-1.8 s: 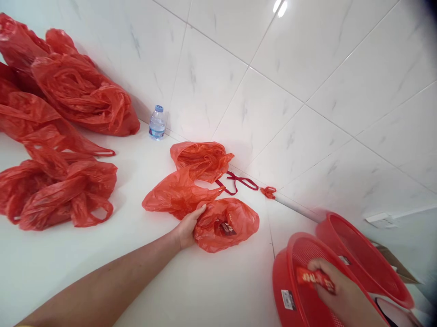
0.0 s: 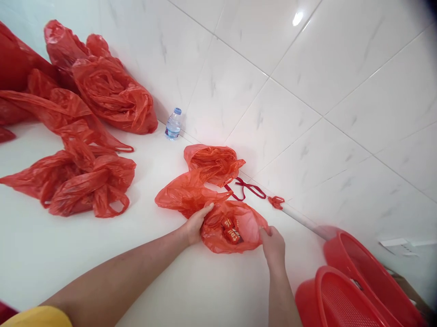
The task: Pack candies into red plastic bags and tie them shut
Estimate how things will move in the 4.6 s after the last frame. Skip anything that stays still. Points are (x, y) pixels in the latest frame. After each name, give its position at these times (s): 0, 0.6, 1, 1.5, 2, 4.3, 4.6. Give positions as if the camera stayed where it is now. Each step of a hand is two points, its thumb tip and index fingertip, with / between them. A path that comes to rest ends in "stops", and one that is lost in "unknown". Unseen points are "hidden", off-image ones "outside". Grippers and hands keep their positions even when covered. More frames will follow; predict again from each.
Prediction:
red plastic bag: (232, 227) (256, 239) (285, 248) (292, 265) (261, 277) (231, 231) (230, 232)
red and gold candy packet: (233, 233) (248, 241) (252, 252) (258, 266) (264, 284) hidden hidden
left hand: (216, 205)/(222, 209) (226, 212)/(227, 201) (252, 182)/(262, 185) (269, 188)/(275, 170) (231, 199)/(229, 179) unknown
right hand: (261, 224)/(263, 234) (311, 246)/(304, 239) (345, 270)/(348, 259) (355, 281)/(349, 257) (319, 274)/(319, 251) (242, 205)/(239, 205) (233, 208)/(236, 199)

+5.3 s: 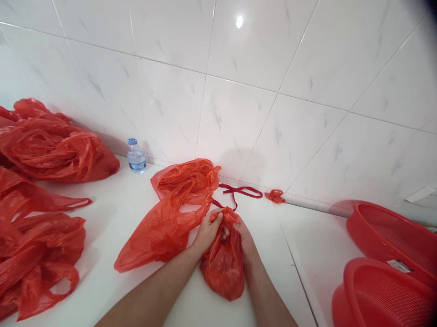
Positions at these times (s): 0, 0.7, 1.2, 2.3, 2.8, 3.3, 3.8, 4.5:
red plastic bag: (223, 261) (222, 259) (226, 258) (235, 237) (238, 252) (144, 259) (19, 269) (47, 231)
red plastic bag: (24, 196) (24, 196) (24, 196) (24, 196) (24, 196) (24, 196) (24, 196) outside
left hand: (225, 214)/(228, 209) (223, 216)/(221, 214) (227, 222)/(223, 221) (220, 215)/(218, 209) (237, 239)/(241, 237) unknown
right hand: (234, 220)/(227, 221) (228, 226)/(229, 218) (236, 224)/(233, 217) (262, 223)/(261, 220) (244, 218)/(242, 222) stops

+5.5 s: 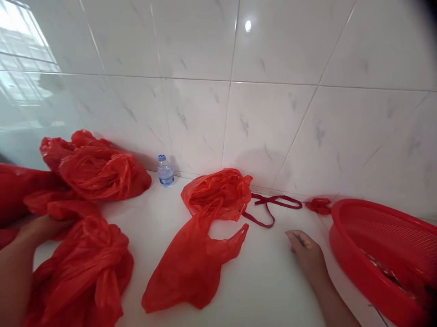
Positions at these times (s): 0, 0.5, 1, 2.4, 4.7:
red plastic bag: hidden hidden (273, 222) (259, 239) outside
small crumpled red plastic bag: hidden hidden (296, 188) (296, 211) (296, 211)
red perforated plastic basket: (389, 259) (389, 259) (389, 259) outside outside
right hand: (289, 234)/(287, 238) (291, 231)/(287, 237) (296, 234)/(290, 235) outside outside/(313, 325)

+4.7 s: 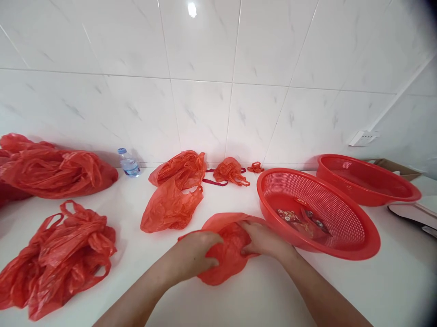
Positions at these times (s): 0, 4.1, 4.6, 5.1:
red flower-print candy packet: (288, 216) (288, 216) (287, 211) (287, 206)
left hand: (209, 260)/(219, 247) (194, 220)/(195, 215) stops

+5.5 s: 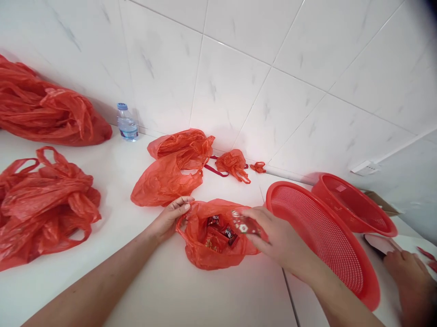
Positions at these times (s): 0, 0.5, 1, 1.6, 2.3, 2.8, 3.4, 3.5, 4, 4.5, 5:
red plastic bag: (217, 236) (219, 235) (222, 235) (228, 234) (231, 251) (228, 233) (217, 209) (217, 209) (218, 213) (219, 214) (221, 218)
red flower-print candy packet: (246, 224) (213, 234) (213, 234) (216, 235) hidden hidden hidden hidden hidden hidden hidden
dark candy packet: (226, 233) (226, 233) (226, 233) (232, 237) (236, 257) hidden hidden hidden hidden hidden hidden
left hand: (191, 206)/(192, 201) (192, 206)/(193, 202) (191, 205)/(192, 201) (198, 222)/(197, 205) unknown
right hand: (255, 235)/(241, 215) (264, 283)/(267, 289) (274, 249)/(282, 256) (267, 233)/(276, 243) (285, 285)/(281, 236) (243, 223)/(238, 217) (233, 188)/(231, 192) (232, 187)/(228, 188) (231, 186)/(229, 189) (227, 185)/(220, 181) (228, 184)/(224, 188)

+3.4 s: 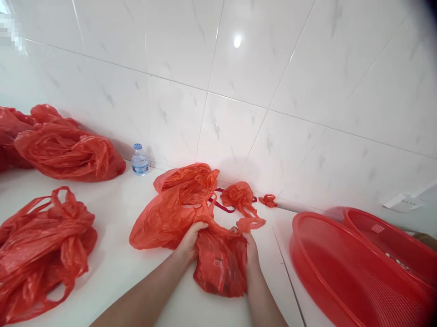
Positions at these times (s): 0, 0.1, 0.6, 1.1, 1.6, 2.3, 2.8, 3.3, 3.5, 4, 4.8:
red plastic bag: (222, 259) (221, 259) (223, 265) (224, 267) (226, 274) (225, 274) (223, 273) (223, 273) (223, 273) (225, 273) (223, 251)
left hand: (210, 226)/(211, 224) (211, 223)/(213, 221) (216, 223)/(217, 223) (214, 218)/(220, 229) (231, 245)/(226, 221) (223, 227)/(226, 225) (224, 234)/(226, 230) (224, 235)/(225, 235) (224, 234)/(227, 234) (224, 233)/(227, 231) (210, 221)/(210, 228)
right hand: (240, 230)/(238, 235) (239, 229)/(235, 230) (238, 228)/(235, 231) (233, 228)/(225, 221) (234, 225)/(230, 230) (232, 234)/(230, 229) (228, 237)/(226, 237) (231, 237)/(228, 236) (232, 237)/(230, 233) (235, 238)/(233, 231) (260, 232)/(260, 230)

